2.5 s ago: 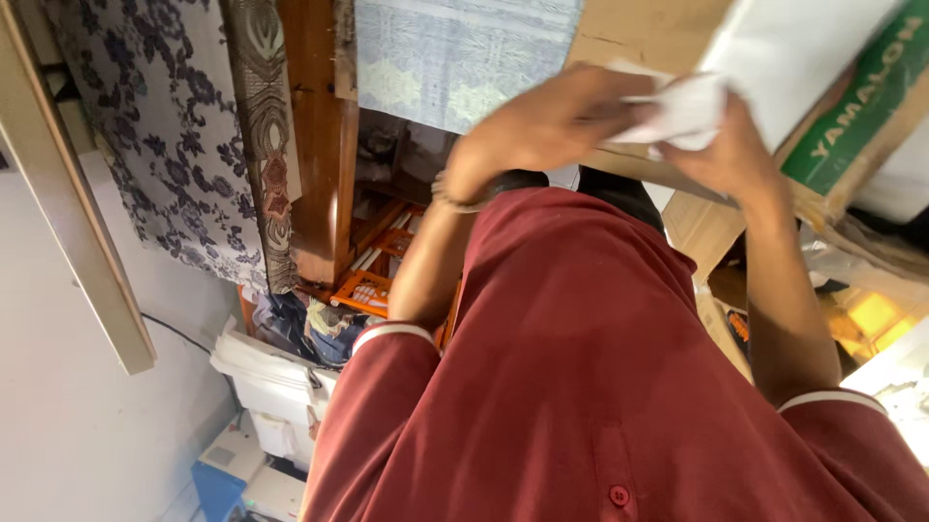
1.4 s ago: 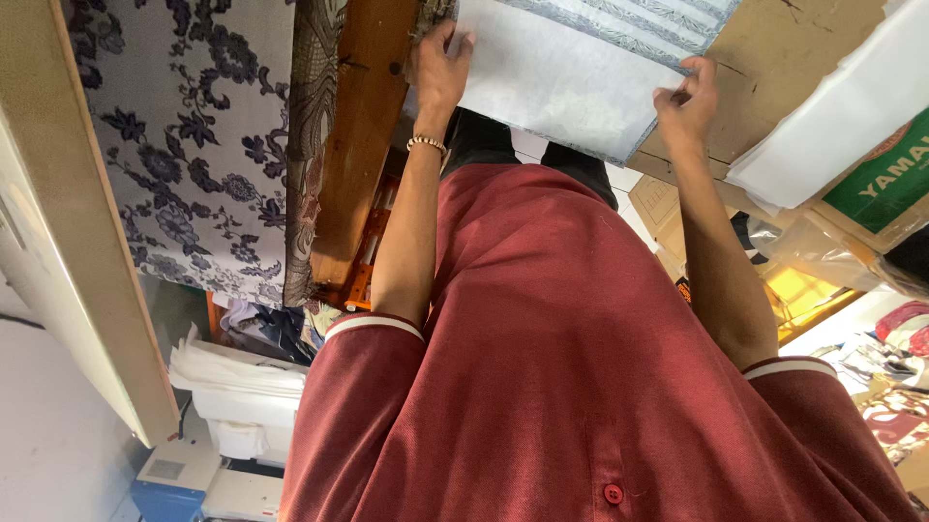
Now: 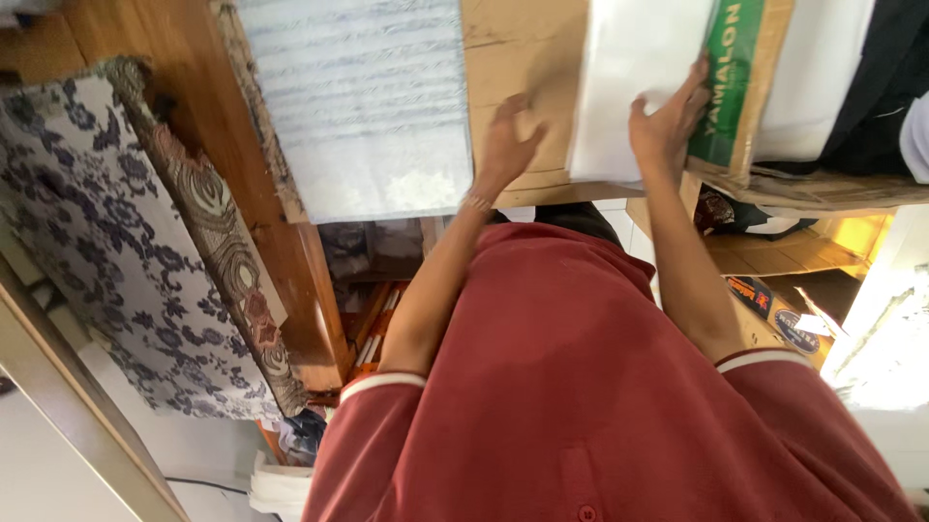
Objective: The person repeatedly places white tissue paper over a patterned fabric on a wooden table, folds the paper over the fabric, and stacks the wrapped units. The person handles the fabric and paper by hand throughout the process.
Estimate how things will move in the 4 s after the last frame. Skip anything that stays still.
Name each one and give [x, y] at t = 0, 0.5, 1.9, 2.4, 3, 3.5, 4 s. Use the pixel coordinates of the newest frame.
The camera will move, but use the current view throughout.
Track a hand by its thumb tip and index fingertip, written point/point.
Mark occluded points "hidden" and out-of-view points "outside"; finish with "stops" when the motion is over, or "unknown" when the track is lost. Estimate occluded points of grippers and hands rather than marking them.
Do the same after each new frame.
stack of white tissue sheets: [639, 73] [649, 60] [259, 179] [205, 150] [216, 107] [185, 90] [201, 104]
left hand: [545, 125]/[522, 95] [628, 83]/[594, 80] [179, 188]/[204, 143] [181, 104]/[166, 71] [201, 57]/[158, 41] [238, 73]/[178, 41] [258, 109]/[218, 77]
right hand: [643, 105]/[706, 65] [657, 99]/[701, 78] [304, 223]/[305, 188] [211, 200]/[220, 174] [245, 146]/[249, 105] [278, 183]/[277, 162] [534, 120]/[564, 81]

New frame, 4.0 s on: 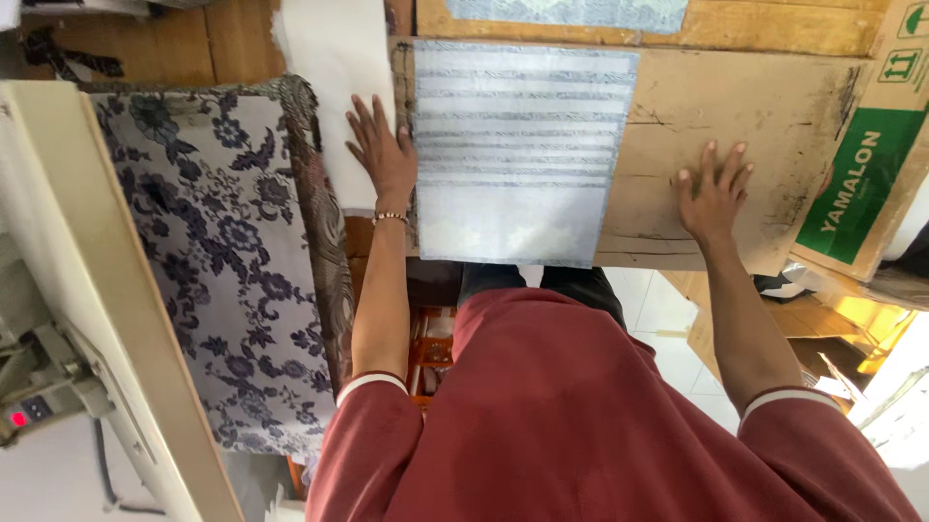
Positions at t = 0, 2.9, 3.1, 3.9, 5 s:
blue patterned fabric piece: [566, 13] [637, 65] [754, 155] [561, 230] [527, 220]
right hand: [679, 172]/[709, 142] [690, 1]/outside [736, 48]/[710, 32] [651, 220]/[641, 201] [591, 242]/[597, 218]

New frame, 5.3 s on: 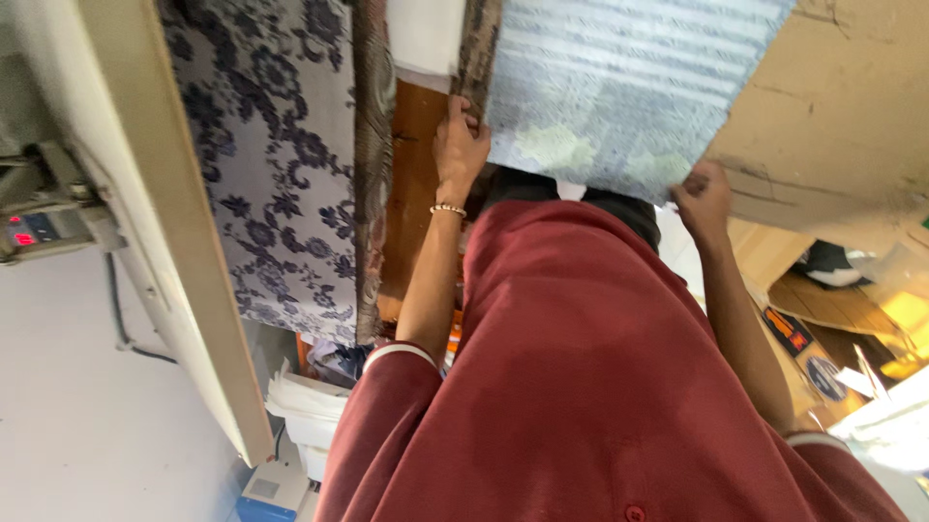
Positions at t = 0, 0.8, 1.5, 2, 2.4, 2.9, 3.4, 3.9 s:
blue patterned fabric piece: [598, 138] [621, 134] [621, 134] [621, 134] [621, 134] hidden hidden hidden
white tissue sheet: hidden hidden [488, 11] [589, 142] [607, 169] [590, 128] stops
left hand: [481, 120]/[466, 101] outside [511, 47]/[513, 36] [587, 152]/[617, 133] [576, 192]/[553, 141] [508, 152]/[500, 139] [501, 141]/[492, 136] [493, 140]/[483, 132]
right hand: [674, 183]/[691, 170] [707, 255]/[733, 242] [594, 135]/[608, 80] [657, 233]/[641, 220] [735, 232]/[719, 208] [676, 147]/[681, 129] [683, 138]/[696, 125] [699, 143]/[718, 128]

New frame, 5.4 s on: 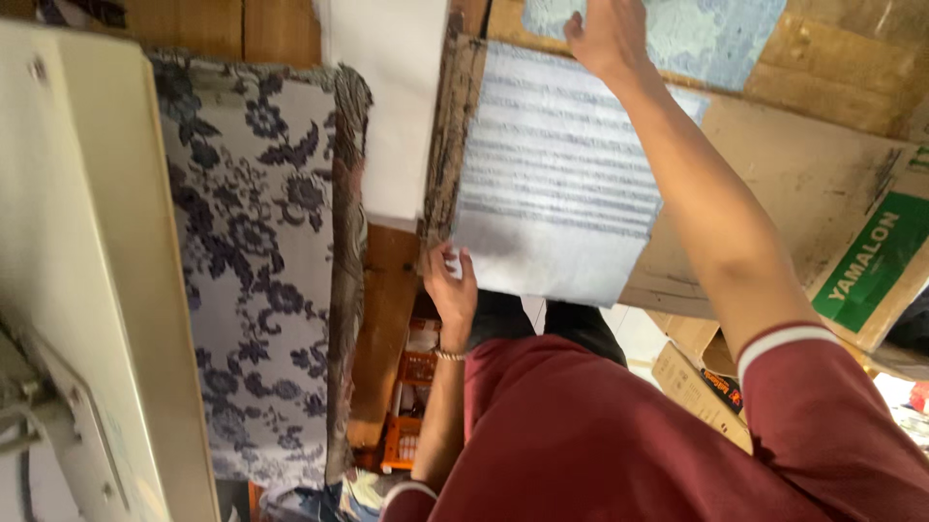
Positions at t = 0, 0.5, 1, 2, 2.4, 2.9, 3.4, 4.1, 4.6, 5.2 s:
blue patterned fabric piece: [682, 36] [652, 30] outside [862, 36] outside [907, 163] [785, 160] [768, 166] [817, 158] [726, 168]
left hand: [463, 250]/[450, 245] [445, 231]/[437, 228] outside outside/[749, 17] outside [867, 141]/[843, 144] [739, 161]/[705, 152] [689, 172]/[682, 154] [771, 132]/[776, 140] [681, 179]/[678, 176]

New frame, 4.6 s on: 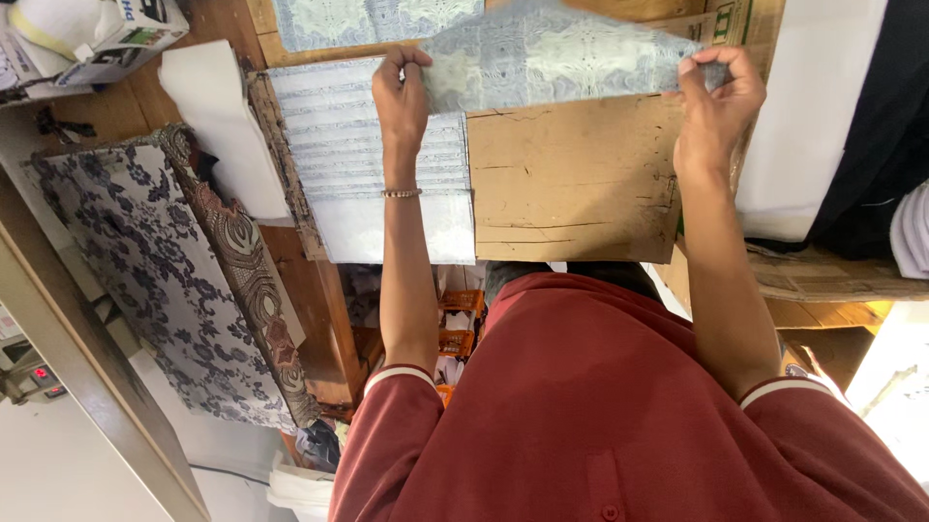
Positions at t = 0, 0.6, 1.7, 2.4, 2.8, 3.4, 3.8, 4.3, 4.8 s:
blue patterned fabric piece: [552, 58] [548, 92] [548, 96] [603, 92] stops
white tissue sheet: hidden hidden hidden hidden hidden [218, 145] [304, 199] [466, 159] [572, 156]
left hand: [412, 64]/[427, 68] [443, 126]/[431, 125] [420, 129]/[410, 132] [230, 147]/[229, 152] [218, 153]/[228, 157] [219, 171]/[226, 176] [242, 175]/[290, 157] [423, 135]/[417, 72] [496, 146]/[465, 99]
right hand: [679, 66]/[689, 66] [629, 127]/[634, 124] [626, 127]/[635, 114] [575, 194]/[583, 172] [531, 194]/[538, 176] [250, 179]/[267, 169] [302, 210]/[316, 201] [521, 232]/[511, 218] [641, 134]/[640, 121]

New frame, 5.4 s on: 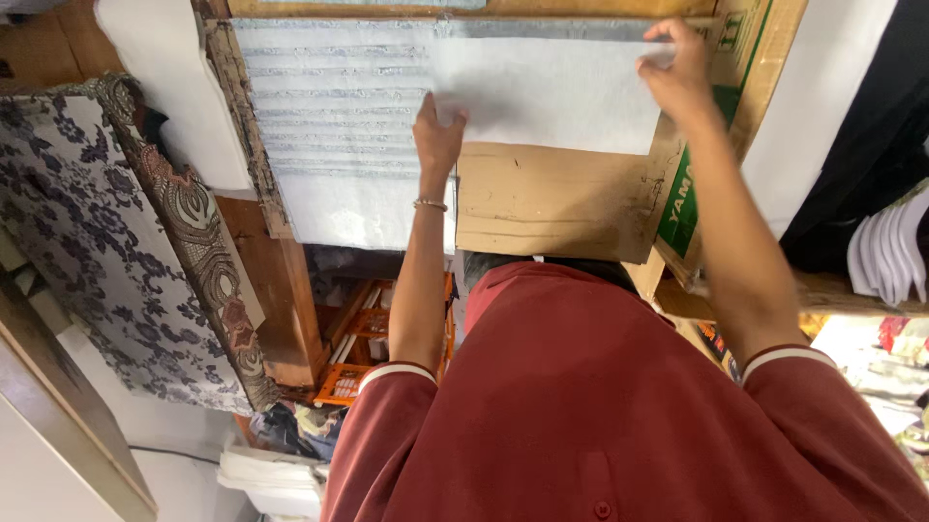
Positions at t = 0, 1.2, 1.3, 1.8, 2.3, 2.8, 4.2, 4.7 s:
white tissue sheet: [549, 96] [562, 75] [568, 73] [561, 67] [594, 83] stops
blue patterned fabric piece: outside outside outside outside outside outside outside [678, 14]
left hand: [463, 109]/[440, 90] [447, 101]/[429, 86] [445, 101]/[427, 84] [432, 99]/[417, 87] [365, 140]/[349, 127] [262, 143]/[252, 135] outside [747, 89]/[770, 63]
right hand: [639, 65]/[646, 40] [677, 39]/[692, 7] [680, 38]/[695, 6] [670, 41]/[687, 0] [329, 2]/outside outside [436, 45]/[438, 34] [694, 64]/outside

